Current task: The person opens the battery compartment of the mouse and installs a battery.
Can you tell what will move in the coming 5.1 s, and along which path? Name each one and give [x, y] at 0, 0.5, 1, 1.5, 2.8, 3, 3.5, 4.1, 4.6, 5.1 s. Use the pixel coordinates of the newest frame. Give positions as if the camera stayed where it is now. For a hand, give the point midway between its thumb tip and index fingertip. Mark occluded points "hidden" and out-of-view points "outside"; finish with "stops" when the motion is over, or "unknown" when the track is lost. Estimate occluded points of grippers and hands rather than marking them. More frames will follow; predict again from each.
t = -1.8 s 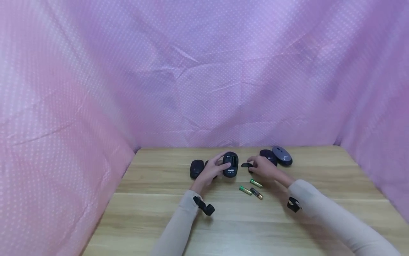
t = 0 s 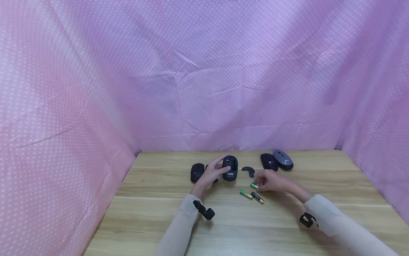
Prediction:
green and gold AA battery: [255, 186] [254, 183] [250, 174] [247, 166] [239, 163] [239, 163] [239, 164] [239, 166] stops
right hand: [256, 189] [257, 187] [252, 177] [248, 165] [237, 163] [237, 162] [237, 160] [238, 162] stops

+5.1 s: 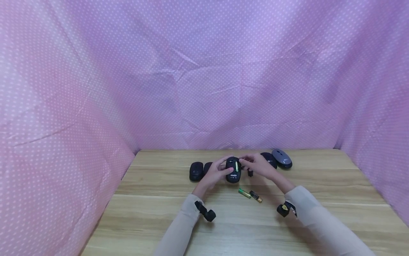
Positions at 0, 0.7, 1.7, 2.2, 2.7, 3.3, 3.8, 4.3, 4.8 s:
black battery cover: [249, 170] [249, 170] [248, 169] [247, 169] [246, 171] [244, 171] [246, 160] [242, 154] [238, 156]
right hand: [239, 161] [246, 169] [246, 171] [245, 172] [246, 172] [246, 175] [245, 161] [241, 157] [237, 161]

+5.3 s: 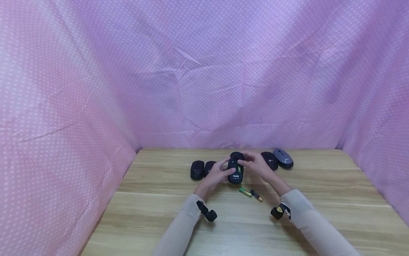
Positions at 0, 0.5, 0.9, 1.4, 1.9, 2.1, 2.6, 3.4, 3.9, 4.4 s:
black wireless mouse: [236, 171] [235, 170] [235, 170] [234, 169] [234, 169] [234, 169] [234, 170] [235, 170] [232, 166] [231, 161]
right hand: [237, 159] [236, 161] [236, 163] [236, 166] [236, 168] [236, 168] [236, 165] [236, 164] [236, 166] [235, 162]

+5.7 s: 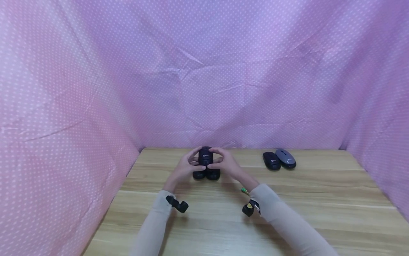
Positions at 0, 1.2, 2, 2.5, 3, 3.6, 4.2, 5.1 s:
black wireless mouse: [205, 157] [184, 165] [183, 168] stops
left hand: [202, 157] [182, 166] [181, 169] [181, 171] [181, 171] [180, 163] [205, 145] [256, 155]
right hand: [207, 159] [185, 166] [183, 170] [184, 171] [184, 171] [188, 169] [214, 155] [265, 153]

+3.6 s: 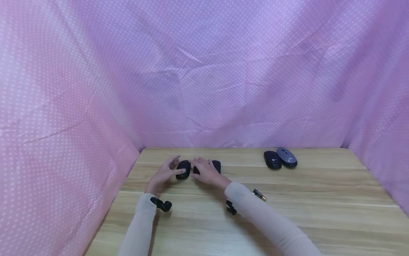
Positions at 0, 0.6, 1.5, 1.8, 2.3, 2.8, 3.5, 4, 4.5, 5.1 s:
glossy black wireless mouse: [272, 160] [272, 160] [272, 160] [273, 159] [273, 160] [271, 162] [268, 161] [265, 149] [261, 150] [259, 152]
left hand: [180, 163] [205, 145] [257, 155] [261, 160] [265, 161] [267, 163] [268, 163] [267, 150] [262, 144] [259, 144]
right hand: [188, 169] [215, 154] [266, 153] [271, 158] [273, 162] [272, 164] [268, 163] [266, 149] [263, 144] [262, 145]

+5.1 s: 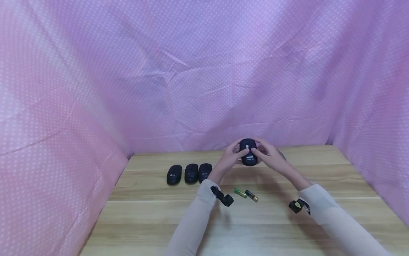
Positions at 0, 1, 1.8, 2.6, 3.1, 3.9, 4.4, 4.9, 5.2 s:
glossy black wireless mouse: [249, 152] [244, 154] [241, 163] [231, 162] [228, 163] stops
black battery cover: [249, 143] [245, 144] [245, 148] [251, 153] [256, 161] [257, 165] stops
left hand: [248, 144] [244, 146] [242, 156] [231, 154] [228, 155] [228, 158] stops
right hand: [251, 145] [247, 147] [245, 150] [251, 155] [256, 163] [256, 165] stops

